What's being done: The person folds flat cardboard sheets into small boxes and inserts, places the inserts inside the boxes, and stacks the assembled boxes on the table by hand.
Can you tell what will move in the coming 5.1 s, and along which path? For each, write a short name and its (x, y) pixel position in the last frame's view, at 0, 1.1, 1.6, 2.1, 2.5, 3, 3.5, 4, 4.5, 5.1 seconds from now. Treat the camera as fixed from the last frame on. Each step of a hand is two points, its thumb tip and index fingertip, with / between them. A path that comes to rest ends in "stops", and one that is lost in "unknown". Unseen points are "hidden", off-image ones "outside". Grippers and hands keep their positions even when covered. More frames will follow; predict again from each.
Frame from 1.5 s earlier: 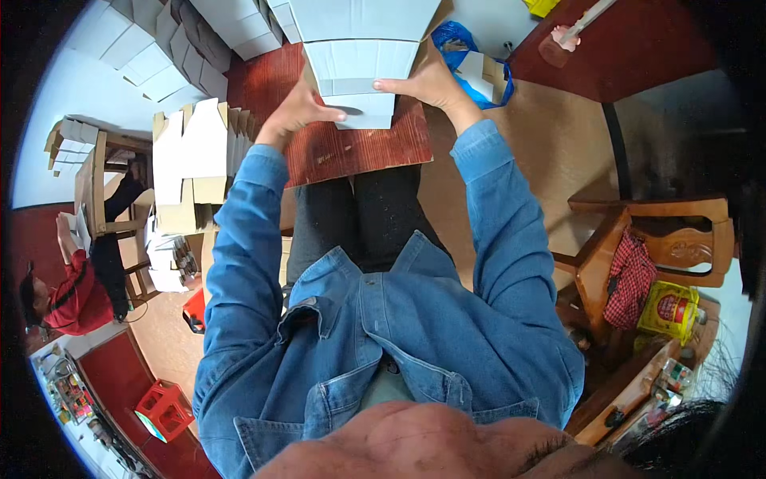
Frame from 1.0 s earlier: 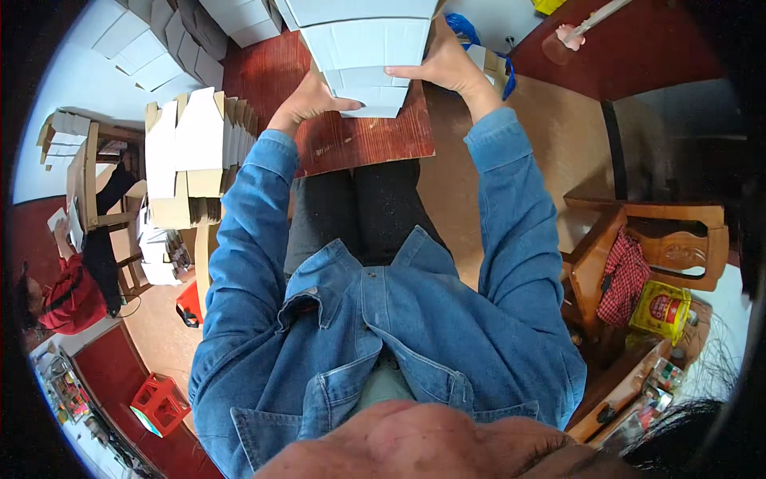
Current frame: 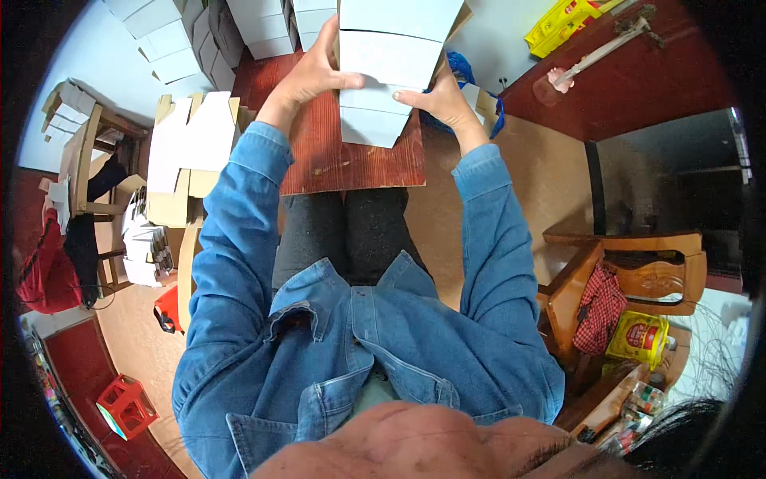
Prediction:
stack of white cardboard boxes: (388, 62) (397, 61) (379, 58) (296, 30) (221, 18) (215, 13) (206, 17) (248, 63) stops
left hand: (366, 85)/(352, 16) (364, 69)/(364, 15) (362, 131)/(307, 91) (358, 167)/(338, 138) (356, 248)/(357, 224) (353, 248)/(355, 230) (355, 246)/(356, 228) (363, 250)/(367, 233) (269, 194)/(265, 182) (186, 170)/(166, 163)
right hand: (395, 97)/(416, 46) (386, 103)/(410, 44) (391, 103)/(404, 56) (345, 80)/(357, 41) (296, 53)/(309, 13) (287, 44)/(296, 10) (279, 44)/(289, 10) (359, 147)/(366, 120) (385, 173)/(396, 148) (381, 169)/(390, 147)

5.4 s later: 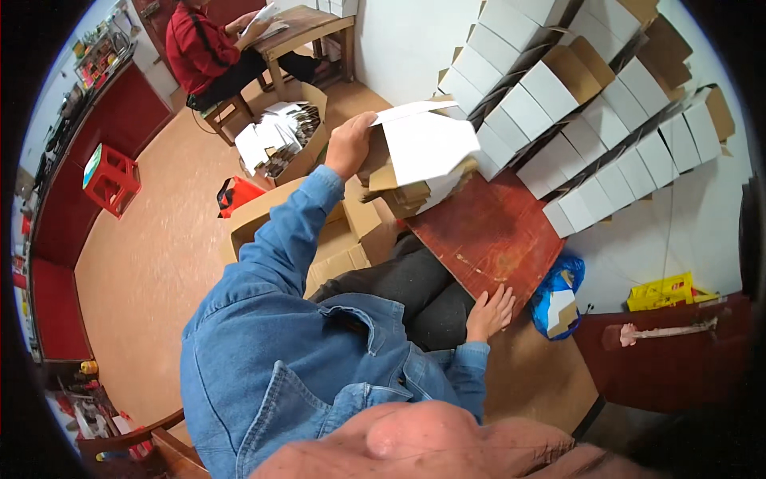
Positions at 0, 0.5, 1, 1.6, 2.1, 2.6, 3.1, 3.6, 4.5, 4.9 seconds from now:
white folding cardboard box: (416, 144) (424, 257) (423, 310) (465, 294) (474, 311) (460, 328) (450, 339) (449, 332) stops
left hand: (376, 135)/(380, 122) (414, 262)/(423, 262) (402, 256)/(423, 264) (460, 329)/(482, 303) (454, 312)/(464, 295) (454, 329)/(468, 306) (442, 347)/(464, 310) (419, 345)/(456, 321) (421, 344)/(449, 306) (420, 340)/(450, 302)
right hand: (486, 293)/(504, 284) (510, 311)/(506, 301) (477, 320)/(477, 307) (485, 316)/(484, 316) (514, 317)/(520, 305) (487, 329)/(498, 319) (465, 336)/(470, 328) (470, 331)/(473, 323) (457, 339)/(470, 323) (449, 344)/(466, 322)

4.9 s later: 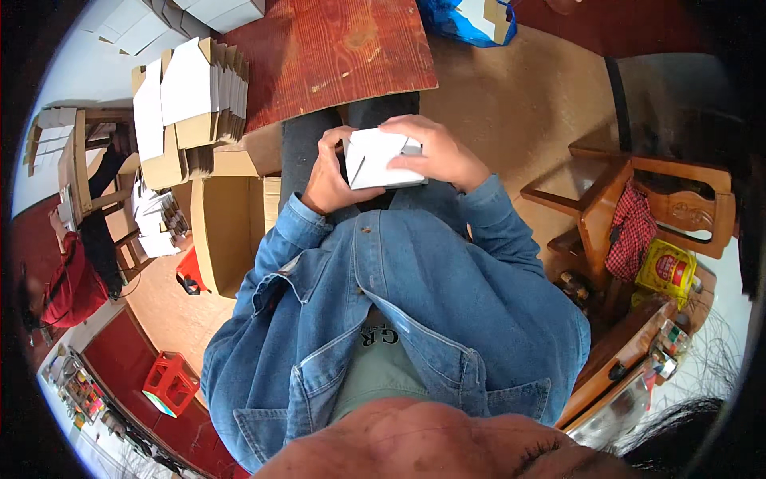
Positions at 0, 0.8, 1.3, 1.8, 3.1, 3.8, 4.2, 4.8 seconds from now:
white folding cardboard box: (383, 159) (375, 85) (362, 71) (368, 60) (343, 38) (342, 25) stops
white folding cardboard box: (175, 105) (175, 105) (175, 105) (175, 105) (184, 100) (160, 112) (164, 151) (346, 161)
left hand: (379, 188)/(352, 134) (364, 135)/(329, 85) (363, 130)/(330, 85) (360, 129)/(329, 88) (173, 131)/(158, 139) (148, 145)/(132, 142) (179, 167)/(163, 153) (317, 160)/(318, 144)
right hand: (399, 165)/(388, 130) (410, 70)/(404, 76) (396, 81)/(389, 71) (340, 68)/(334, 59) (366, 54)/(366, 48) (334, 56)/(335, 24) (365, 70)/(363, 36) (383, 135)/(379, 135)

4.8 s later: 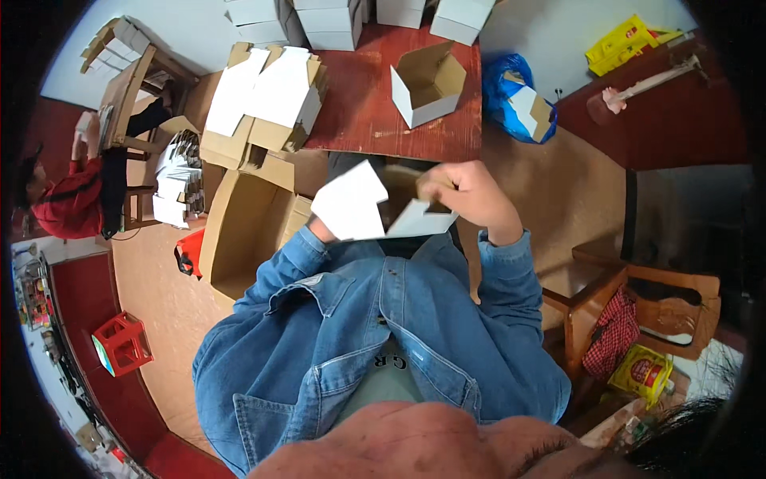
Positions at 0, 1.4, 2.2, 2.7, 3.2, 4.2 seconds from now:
white folding cardboard box: (385, 204) (409, 173) (417, 203) (418, 206) (417, 212) (409, 215)
left hand: (354, 195)/(360, 182) (406, 182)/(398, 153) (426, 207)/(412, 162) (403, 241)/(415, 188) (400, 244)/(411, 198) (397, 244)/(389, 185)
right hand: (432, 190)/(428, 189) (456, 167)/(452, 150) (425, 180)/(426, 161) (431, 181)/(429, 167) (449, 185)/(431, 178) (419, 216)/(420, 185)

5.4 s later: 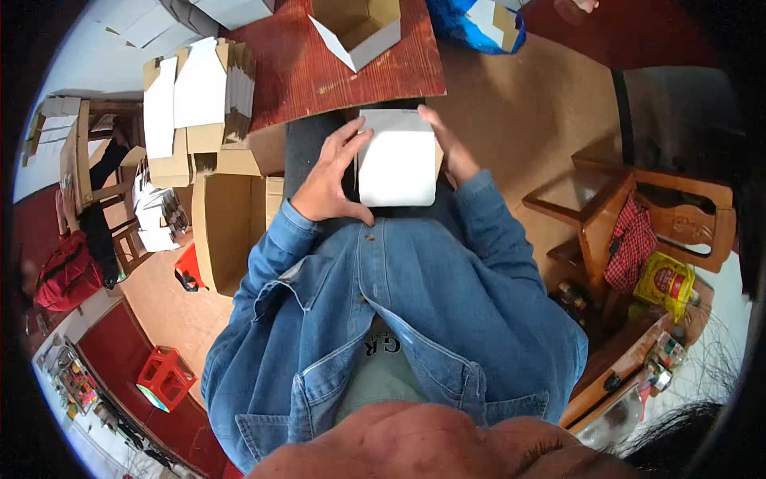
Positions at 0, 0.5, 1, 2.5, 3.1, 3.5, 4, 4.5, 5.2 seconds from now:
white folding cardboard box: (396, 159) (382, 139) (390, 141) (395, 139) (401, 134) (408, 141) (404, 151) (417, 160) (412, 145)
left hand: (383, 204)/(378, 136) (365, 146)/(356, 124) (364, 139)/(363, 129) (358, 149)/(355, 134) (395, 175)/(370, 119) (401, 174)/(374, 125) (392, 187)/(375, 134) (397, 186)/(387, 138) (376, 169)/(356, 109)
right hand: (425, 111)/(410, 123) (413, 123)/(407, 140) (417, 134)/(416, 115) (444, 133)/(434, 129) (443, 140)/(451, 122) (396, 169)/(396, 151) (415, 149)/(406, 138) (395, 154)/(396, 148) (409, 174)/(412, 173)

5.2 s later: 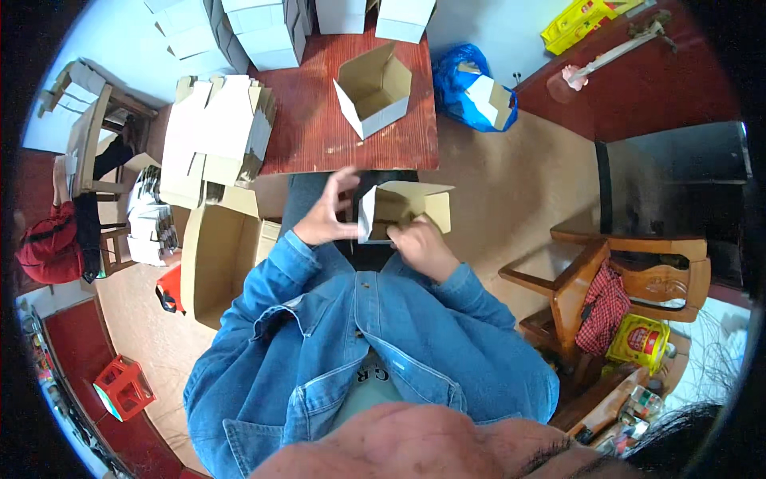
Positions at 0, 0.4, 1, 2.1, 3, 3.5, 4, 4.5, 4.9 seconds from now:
white folding cardboard box: (373, 92) (363, 96) (354, 147) (351, 153) (354, 145) (380, 138) (382, 128) outside outside
white folding cardboard box: (401, 212) (418, 204) (375, 97) (368, 106) (370, 105) (389, 103) (428, 89) hidden hidden
left hand: (367, 230)/(356, 173) (341, 112)/(326, 110) (330, 148)/(325, 148) (347, 162)/(333, 105) (358, 160)/(341, 105) (358, 161)/(351, 108) (350, 170)/(350, 130) outside outside
right hand: (395, 238)/(398, 237) (420, 239)/(422, 234) (382, 135)/(381, 118) (379, 138)/(377, 133) (374, 145)/(369, 131) (394, 171)/(412, 128) (399, 150)/(408, 123) outside unknown

